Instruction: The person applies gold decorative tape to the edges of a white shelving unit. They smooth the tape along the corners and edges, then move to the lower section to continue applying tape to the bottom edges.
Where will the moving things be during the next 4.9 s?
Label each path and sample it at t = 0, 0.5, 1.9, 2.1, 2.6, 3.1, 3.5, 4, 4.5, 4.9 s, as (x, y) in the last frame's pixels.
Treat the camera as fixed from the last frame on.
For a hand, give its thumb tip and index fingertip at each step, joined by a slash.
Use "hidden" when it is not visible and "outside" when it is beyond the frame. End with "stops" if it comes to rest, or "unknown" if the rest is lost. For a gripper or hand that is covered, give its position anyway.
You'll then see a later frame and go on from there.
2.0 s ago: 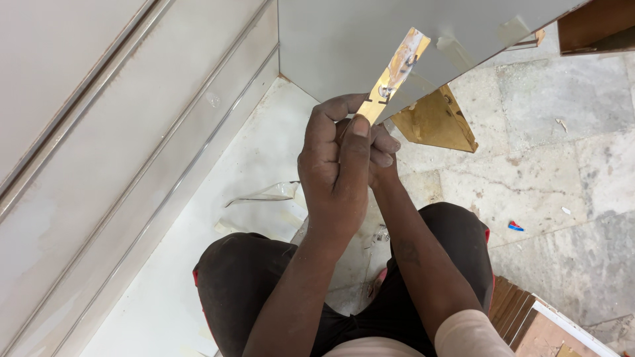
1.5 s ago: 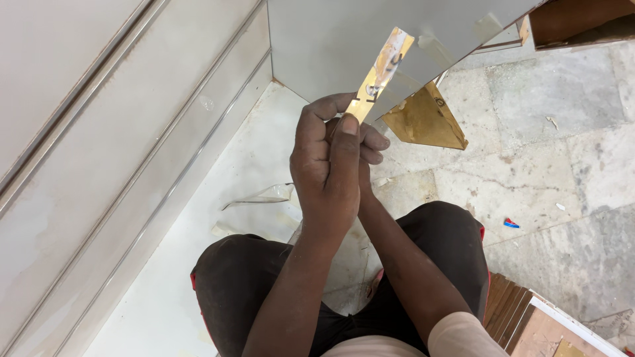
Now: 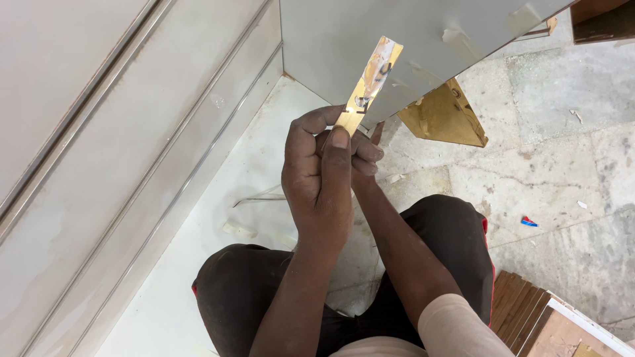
narrow gold strip: (369, 85) (373, 87) (369, 87) (373, 88) (370, 89) (366, 92) (371, 89) (375, 89) (382, 89) (386, 88)
left hand: (337, 134)/(343, 114) (340, 136)/(347, 116) (338, 134)/(345, 114) (342, 134)/(347, 115) (339, 135)/(346, 116) (336, 137)/(341, 118) (339, 136)/(346, 117) (342, 136)/(349, 116) (348, 135)/(355, 115) (353, 132)/(359, 113)
right hand: (378, 114)/(360, 127) (373, 123)/(387, 124) (354, 143)/(365, 136) (370, 135)/(361, 130) (383, 133)/(369, 121) (375, 131)/(360, 119) (375, 133)/(358, 122) (369, 133)/(364, 121) (383, 137)/(377, 122) (381, 138)/(386, 122)

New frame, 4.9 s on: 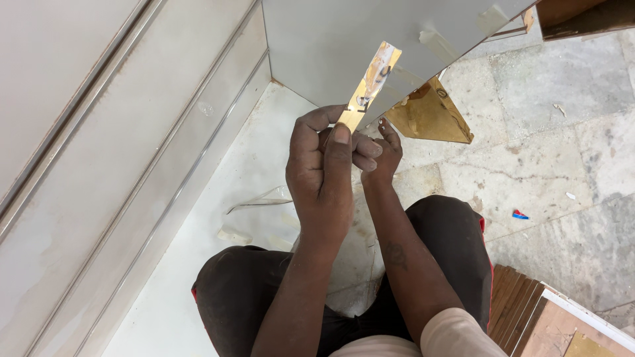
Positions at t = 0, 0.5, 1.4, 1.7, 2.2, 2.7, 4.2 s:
right hand: (374, 136)/(380, 120) (371, 131)/(377, 115) (354, 128)/(342, 119) (365, 124)/(352, 113) (367, 126)/(362, 110) (364, 129)/(344, 128) (363, 129)/(368, 117)

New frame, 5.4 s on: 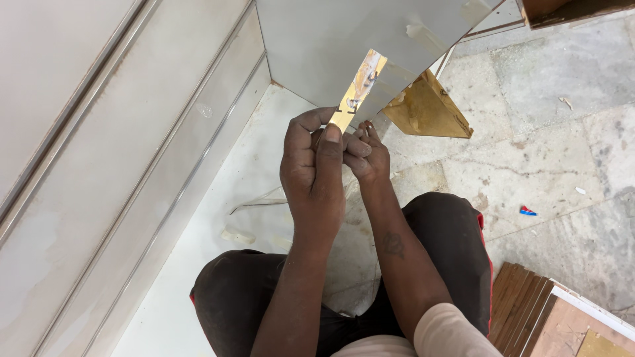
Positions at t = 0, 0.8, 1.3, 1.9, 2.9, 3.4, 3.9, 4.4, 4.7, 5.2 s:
right hand: (369, 131)/(358, 117) (373, 143)/(377, 120) (372, 128)/(376, 118) (377, 135)/(378, 111) (370, 135)/(377, 124) (370, 133)/(374, 118) (375, 130)/(374, 112) (378, 131)/(382, 120) (369, 130)/(365, 117) (377, 126)/(373, 116)

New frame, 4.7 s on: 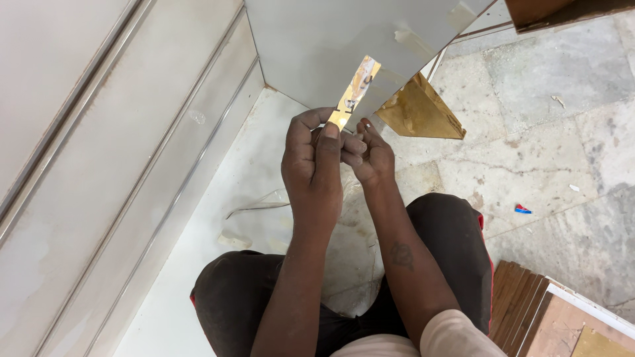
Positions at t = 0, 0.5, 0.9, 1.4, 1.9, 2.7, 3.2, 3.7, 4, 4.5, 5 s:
narrow gold strip: (354, 93) (355, 92) (357, 93) (359, 93) (357, 93) (356, 93) (354, 95) (357, 94) (357, 95) (353, 96) (358, 124)
left hand: (331, 126)/(336, 113) (330, 124)/(336, 113) (332, 126)/(338, 112) (333, 126)/(340, 113) (332, 126)/(339, 113) (330, 127)/(337, 114) (328, 130)/(335, 116) (331, 130)/(336, 117) (331, 130)/(337, 117) (329, 130)/(337, 117) (333, 134)/(330, 131)
right hand: (364, 131)/(360, 118) (372, 127)/(368, 117) (371, 131)/(368, 117) (376, 138)/(375, 118) (370, 139)/(371, 115) (356, 124)/(385, 108) (360, 119)/(380, 102) (357, 133)/(367, 116) (361, 133)/(371, 114) (388, 130)/(403, 114) (423, 144)/(424, 136)

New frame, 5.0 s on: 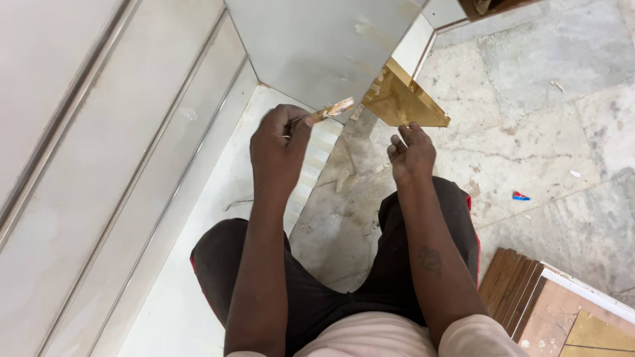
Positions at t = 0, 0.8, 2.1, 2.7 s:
narrow gold strip: (329, 111) (358, 140) (439, 142) (479, 120)
left hand: (306, 121)/(303, 120) (353, 154)/(348, 150) (406, 141)/(401, 145) (457, 157)/(453, 150)
right hand: (409, 129)/(411, 122) (364, 154)/(364, 146) (445, 145)/(450, 140) (477, 136)/(487, 120)

